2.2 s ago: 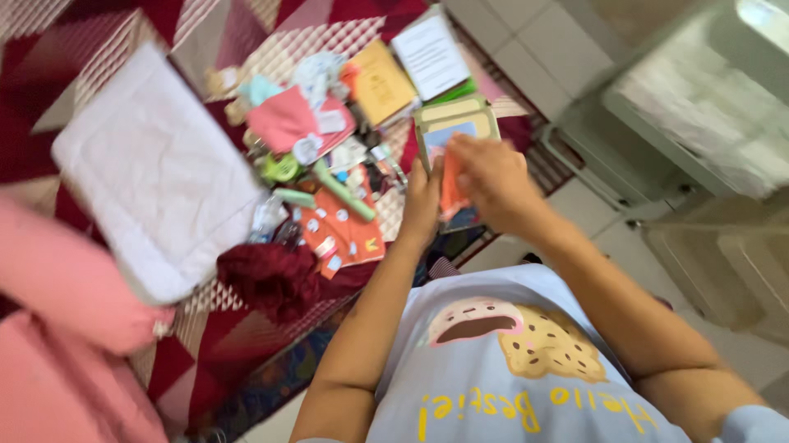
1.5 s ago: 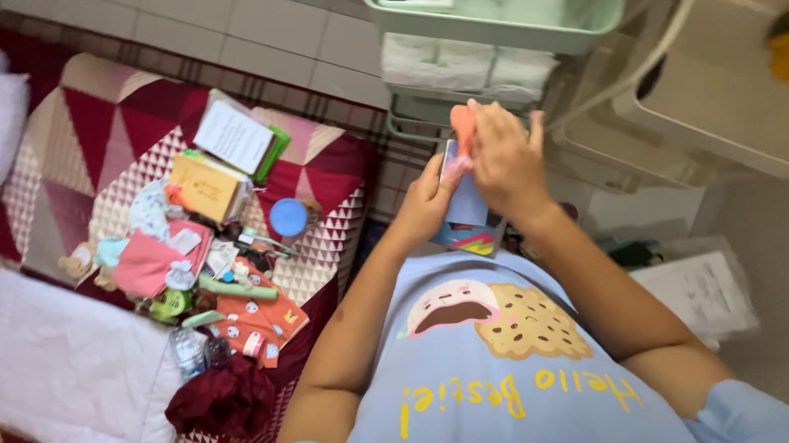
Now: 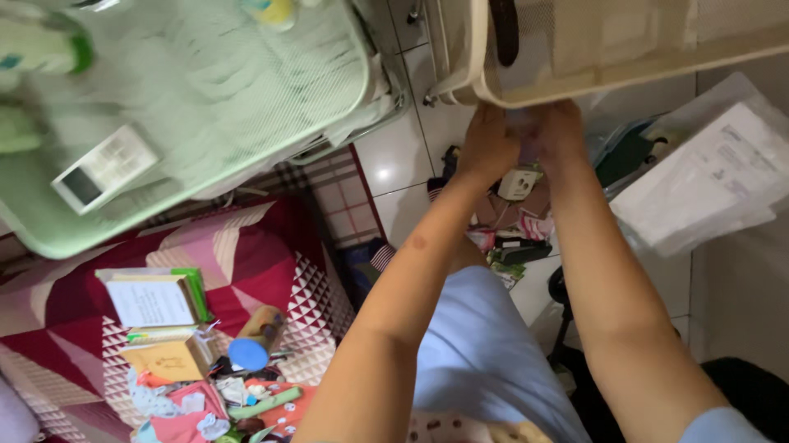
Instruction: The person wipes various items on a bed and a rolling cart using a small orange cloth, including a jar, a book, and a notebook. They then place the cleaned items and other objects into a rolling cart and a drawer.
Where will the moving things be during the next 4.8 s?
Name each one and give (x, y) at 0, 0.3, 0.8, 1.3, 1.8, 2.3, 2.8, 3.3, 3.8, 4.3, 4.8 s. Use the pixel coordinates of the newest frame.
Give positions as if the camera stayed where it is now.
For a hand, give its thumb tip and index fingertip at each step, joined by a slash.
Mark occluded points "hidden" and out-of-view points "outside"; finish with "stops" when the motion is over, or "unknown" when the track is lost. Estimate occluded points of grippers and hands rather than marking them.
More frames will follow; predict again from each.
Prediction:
small orange cloth: hidden hidden hidden (320, 298) outside outside (241, 374) (203, 381) outside outside outside
blue-covered book: (525, 129) (503, 78) (472, 3) stops
gold tin with blue lid: (255, 340) (255, 340) (255, 340) (255, 340) (255, 340) (255, 340) (257, 339) (247, 359) outside outside outside
left hand: (510, 125)/(498, 83) (504, 86)/(487, 57) (499, 118)/(475, 78) (342, 298)/(347, 278) outside outside (302, 441)/(305, 430) (266, 421)/(276, 410) outside outside outside
right hand: (532, 100)/(529, 90) (515, 40)/(519, 29) (521, 84)/(529, 59) (319, 325)/(287, 296) outside outside (267, 372)/(237, 379) (231, 392)/(191, 381) outside outside outside

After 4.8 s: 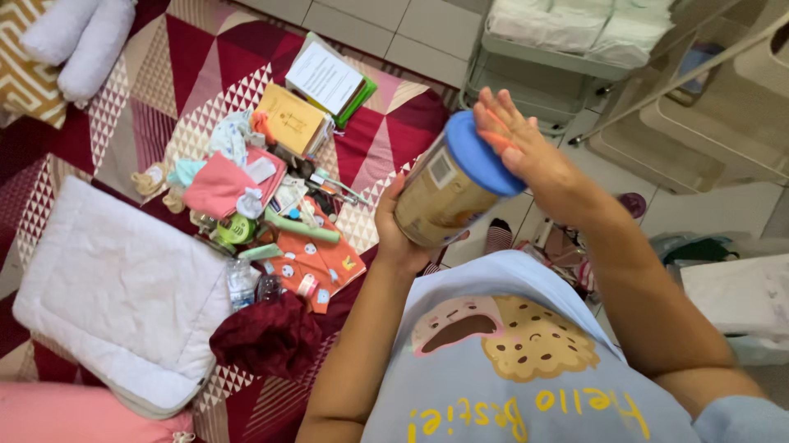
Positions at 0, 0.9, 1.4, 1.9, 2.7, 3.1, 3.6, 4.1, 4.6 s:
small orange cloth: (496, 135) (513, 148) (515, 187) (499, 188) (543, 85) (522, 80) (519, 80) stops
gold tin with blue lid: (454, 182) (471, 202) (467, 211) (462, 211) (514, 97) (506, 80) (500, 77) (494, 74) (489, 71)
left hand: (397, 174)/(447, 157) (425, 187)/(464, 178) (423, 194)/(463, 200) (422, 193)/(444, 202) (488, 108)/(486, 97) (486, 108)/(482, 92) (497, 79)/(495, 68) (493, 95)/(488, 80) (471, 124)/(462, 112)
right hand: (506, 152)/(475, 115) (526, 153)/(501, 127) (499, 193)/(485, 151) (483, 232)/(477, 153) (524, 96)/(543, 75) (509, 99)/(523, 66) unknown

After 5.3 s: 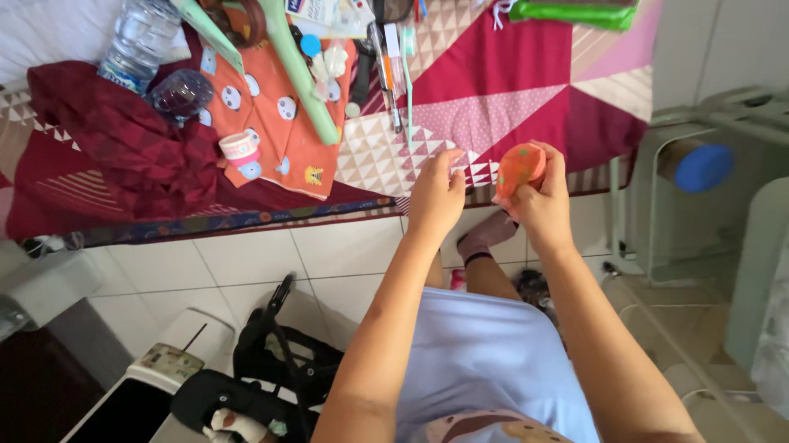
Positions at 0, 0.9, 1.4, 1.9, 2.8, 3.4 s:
small orange cloth: (520, 169) (504, 72) (452, 93) (373, 90) (387, 91) (485, 111)
Hansaplast plaster packet: (330, 12) (330, 12) (330, 12) (330, 12) (346, 40) (465, 42)
white pen: hidden hidden hidden hidden (373, 28) (464, 53)
left hand: (461, 171)/(458, 153) (462, 42)/(447, 21) (408, 66)/(406, 82) (315, 61)/(314, 68) (328, 91)/(298, 70) (363, 56)/(336, 42)
right hand: (521, 192)/(529, 146) (514, 78)/(511, 26) (456, 47)/(455, 70) (370, 53)/(369, 41) (378, 63)/(390, 53) (488, 83)/(512, 66)

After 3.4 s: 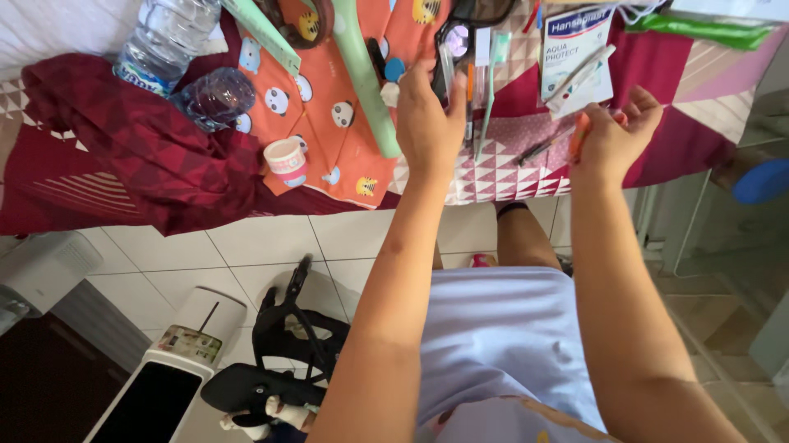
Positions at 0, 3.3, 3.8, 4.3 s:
small orange cloth: (578, 138) outside (648, 416) outside
clear glass perfume bottle: hidden hidden (474, 342) outside
left hand: (459, 80)/(428, 62) outside (402, 248)/(568, 275) outside
right hand: (587, 107)/(619, 91) outside (684, 342)/(632, 311) outside

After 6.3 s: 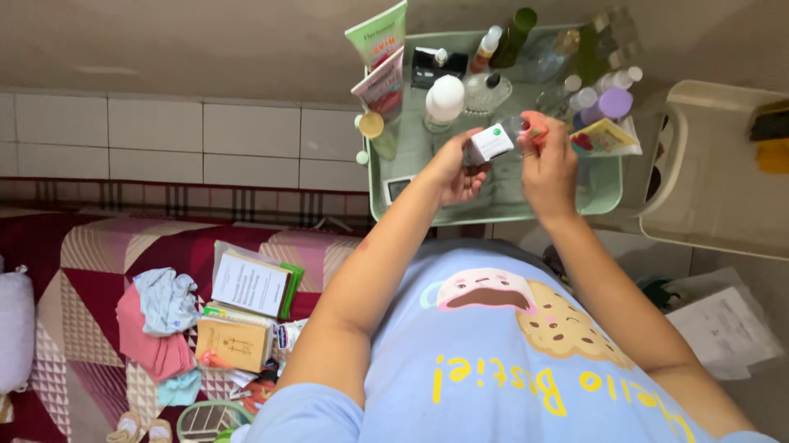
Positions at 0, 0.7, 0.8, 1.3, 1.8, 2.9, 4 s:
small orange cloth: (531, 132) (518, 115) (524, 120) (467, 199) (419, 375) outside (278, 438)
clear glass perfume bottle: (523, 128) (507, 123) hidden hidden hidden hidden hidden
left hand: (474, 127)/(488, 161) (497, 139)/(465, 124) (497, 139)/(460, 122) (471, 200)/(470, 173) (421, 374)/(415, 368) outside outside
right hand: (522, 133)/(532, 116) (517, 133)/(527, 100) (522, 139)/(530, 109) (467, 225)/(460, 218) (426, 376)/(425, 375) outside (261, 434)/(247, 437)

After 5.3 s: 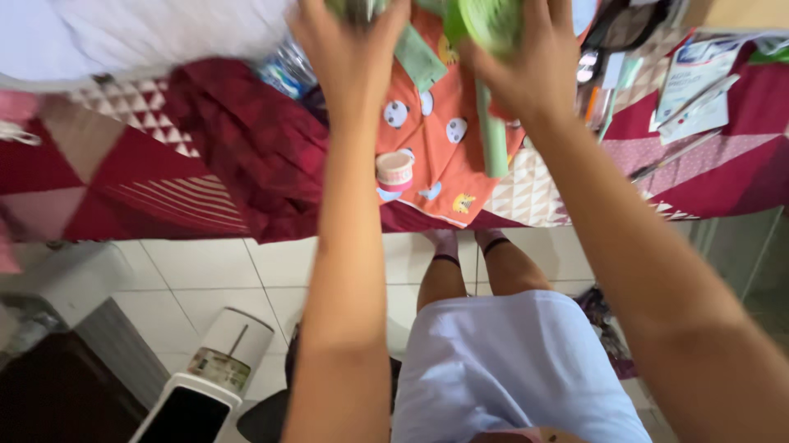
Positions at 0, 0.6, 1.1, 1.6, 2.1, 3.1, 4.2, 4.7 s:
round green aloe gel jar: (491, 22) outside outside outside outside outside outside outside
small dark green bottle: (357, 10) outside outside outside outside outside outside hidden
left hand: (393, 47)/(342, 12) outside outside outside outside outside outside outside
right hand: (475, 68)/outside outside outside outside outside outside outside outside

